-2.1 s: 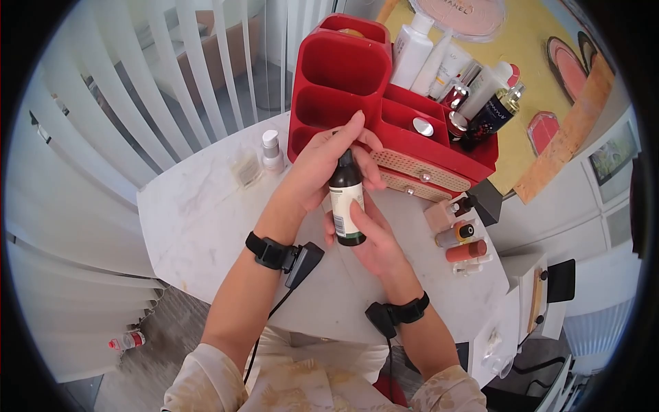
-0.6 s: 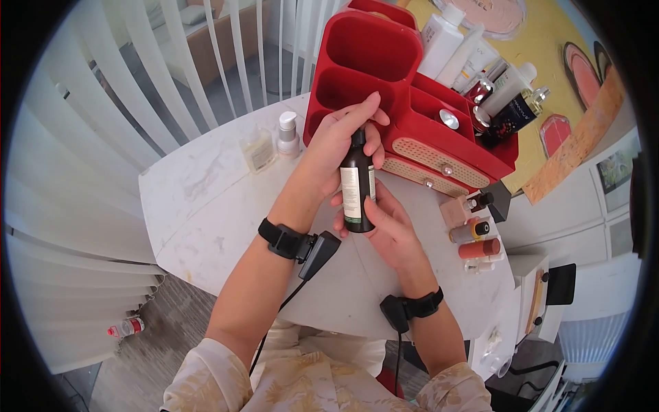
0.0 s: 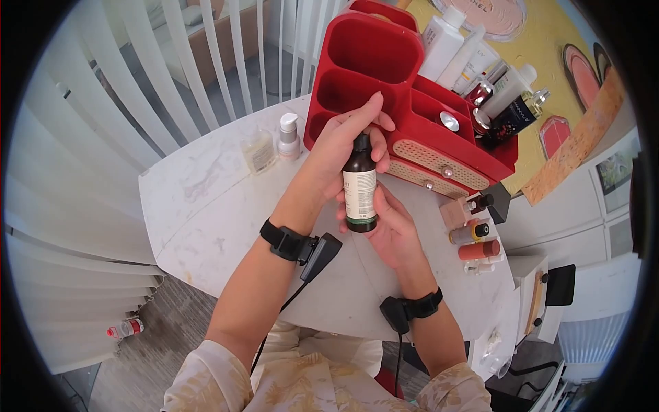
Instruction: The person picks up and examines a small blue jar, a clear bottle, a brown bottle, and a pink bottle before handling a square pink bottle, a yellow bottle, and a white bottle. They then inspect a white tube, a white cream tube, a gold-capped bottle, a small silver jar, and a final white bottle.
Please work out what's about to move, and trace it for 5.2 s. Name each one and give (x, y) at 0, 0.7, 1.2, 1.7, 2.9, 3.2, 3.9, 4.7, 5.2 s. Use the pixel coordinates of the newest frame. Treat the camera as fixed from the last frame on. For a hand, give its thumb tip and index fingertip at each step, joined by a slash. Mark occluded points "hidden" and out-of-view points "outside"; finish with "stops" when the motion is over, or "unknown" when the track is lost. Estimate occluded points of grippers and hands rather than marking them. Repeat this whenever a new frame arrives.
brown spray bottle with cream label: (359, 185) (368, 189) (380, 194) (395, 199) (224, 165) stops
small blue jar with silver lid: (449, 122) (449, 122) (449, 122) (449, 122) (449, 122) (449, 122) (449, 122) (429, 165) (411, 199)
left hand: (372, 94)/(388, 128) (394, 111)/(398, 140) (413, 130)/(410, 157) (426, 156)/(416, 176) (251, 176)/(223, 163) (214, 150)/(173, 121) (528, 404)/(542, 401) (513, 142)/(478, 131) (441, 187)/(443, 187)
right hand: (383, 188)/(352, 177) (391, 184)/(355, 189) (390, 193)/(359, 204) (388, 200)/(372, 211) (361, 231)/(338, 214) (360, 228)/(337, 213) (360, 234)/(337, 214) (359, 234)/(340, 225) (427, 180)/(390, 181)

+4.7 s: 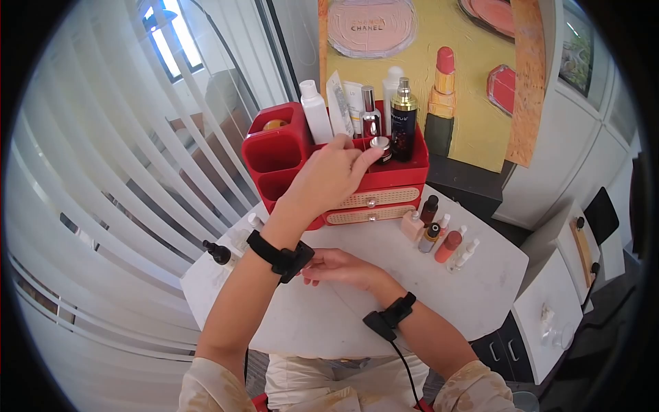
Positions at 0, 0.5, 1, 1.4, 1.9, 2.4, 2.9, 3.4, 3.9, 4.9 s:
small blue jar with silver lid: (335, 209) (326, 238) (327, 234) (327, 234) (297, 238) (302, 241) (309, 240) (322, 228) stops
left hand: (377, 155)/(360, 163) (314, 225)/(323, 223) (314, 226)/(320, 218) (315, 247)/(314, 227) (293, 243)/(291, 226) (293, 242)/(287, 229) (306, 248)/(295, 237) (315, 238)/(306, 217) (314, 228)/(309, 229) (318, 231)/(312, 228)
right hand: (305, 273)/(298, 272) (342, 218)/(315, 231) (334, 222)/(322, 222) (332, 225)/(323, 220) (324, 231)/(320, 225) (319, 238)/(314, 229) (318, 242)/(317, 227) (326, 226)/(320, 216) (320, 235)/(317, 217) (326, 231)/(319, 219)

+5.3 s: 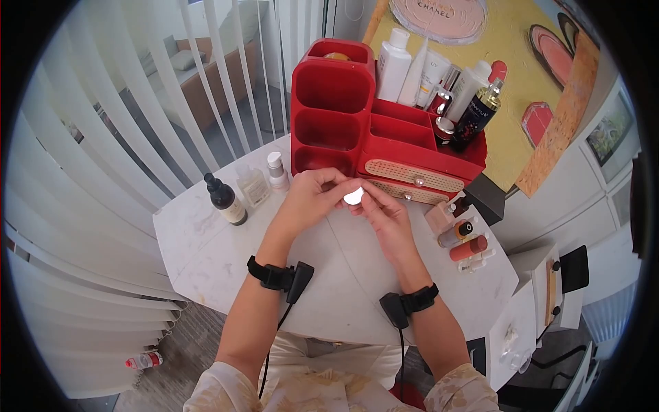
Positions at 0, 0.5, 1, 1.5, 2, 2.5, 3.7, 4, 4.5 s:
small blue jar with silver lid: (353, 196) (351, 194) (351, 195) (349, 195) (298, 202) (298, 194) hidden hidden hidden
dark blue bottle with gold top: (476, 115) (476, 115) (476, 115) (476, 115) (476, 115) (476, 115) (489, 93) (392, 140) (352, 202)
left hand: (357, 185)/(352, 190) (355, 203)/(356, 189) (355, 183)/(350, 191) (360, 210)/(355, 189) (317, 213)/(305, 197) (323, 202)/(306, 198) (512, 88)/(490, 61) (412, 101)/(415, 101) (378, 154)/(382, 171)
right hand: (363, 198)/(358, 180) (364, 198)/(358, 181) (361, 199)/(356, 182) (364, 195)/(357, 190) (364, 194)/(357, 191) (364, 196)/(357, 195) (369, 195)/(358, 192) (396, 186)/(360, 190) (351, 238)/(336, 216)

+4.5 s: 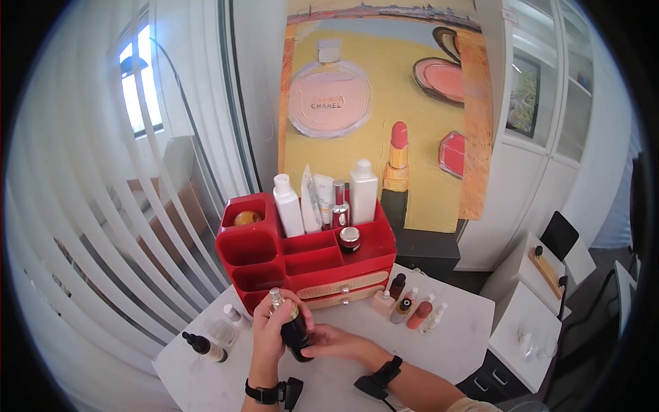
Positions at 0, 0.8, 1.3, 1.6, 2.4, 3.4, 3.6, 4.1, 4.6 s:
dark blue bottle with gold top: (292, 328) (300, 339) (300, 325) (306, 325) (290, 327) (308, 321) (302, 325) (297, 316) (279, 313)
left hand: (286, 298)/(297, 305) (297, 307)/(306, 317) (305, 312)/(305, 300) (253, 291)/(299, 289) (274, 296)/(288, 286) (238, 289)/(250, 297) stops
right hand: (302, 352)/(288, 338) (301, 361)/(295, 347) (300, 351)/(299, 337) (300, 347)/(296, 331) (298, 334)/(289, 324) (298, 335)/(302, 306) (294, 340)/(298, 311) (299, 337)/(304, 312) (300, 334)/(297, 315)

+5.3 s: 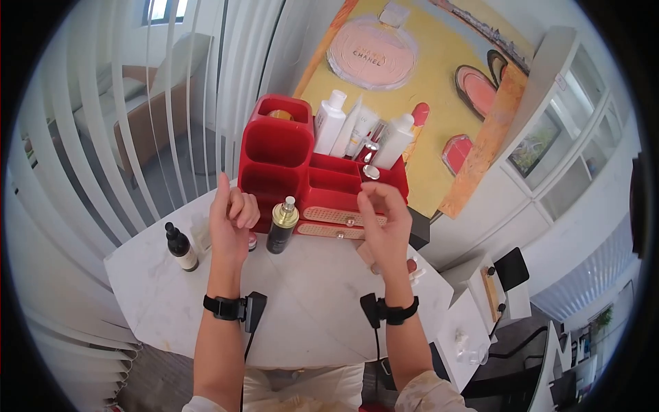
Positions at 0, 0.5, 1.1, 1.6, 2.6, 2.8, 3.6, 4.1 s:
small dark jar with silver lid: (370, 175) (370, 172) (381, 192) (305, 249) (300, 248) stops
shiny silver bottle: (369, 147) (369, 147) (369, 147) (369, 147) (369, 147) (368, 146) (373, 175) (345, 244)
left hand: (219, 176)/(228, 217) (228, 177)/(237, 212) (224, 176)/(236, 211) (228, 177)/(239, 211) (230, 177)/(241, 209) (233, 177)/(243, 210) (229, 178)/(241, 210) (227, 177)/(240, 213)
right hand: (361, 199)/(366, 188) (364, 181)/(375, 164) (391, 190)/(382, 173) (302, 255)/(309, 235) (355, 164)/(362, 151) (349, 158)/(353, 146) (389, 170)/(375, 152) (373, 228)/(325, 236)

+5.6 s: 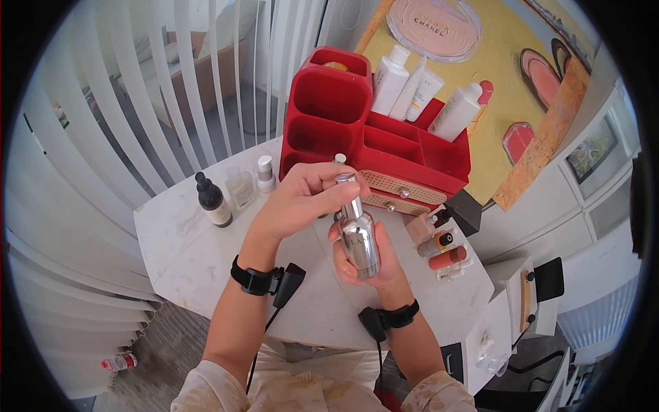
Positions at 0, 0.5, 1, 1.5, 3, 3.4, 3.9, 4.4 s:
shiny silver bottle: (356, 231) (361, 225) (374, 220) (412, 206) (380, 209) stops
left hand: (355, 190)/(363, 189) (366, 210)/(370, 178) (309, 144)/(309, 171) (300, 135)/(311, 165) (301, 137)/(293, 163) (288, 128)/(291, 163) (280, 129)/(278, 166) (284, 130)/(283, 167)
right hand: (385, 216)/(328, 238) (388, 213)/(335, 228) (403, 209)/(346, 221) (431, 218)/(393, 192) (371, 211)/(383, 195) (401, 197)/(410, 185) (430, 141)/(438, 127) (428, 82)/(420, 86)

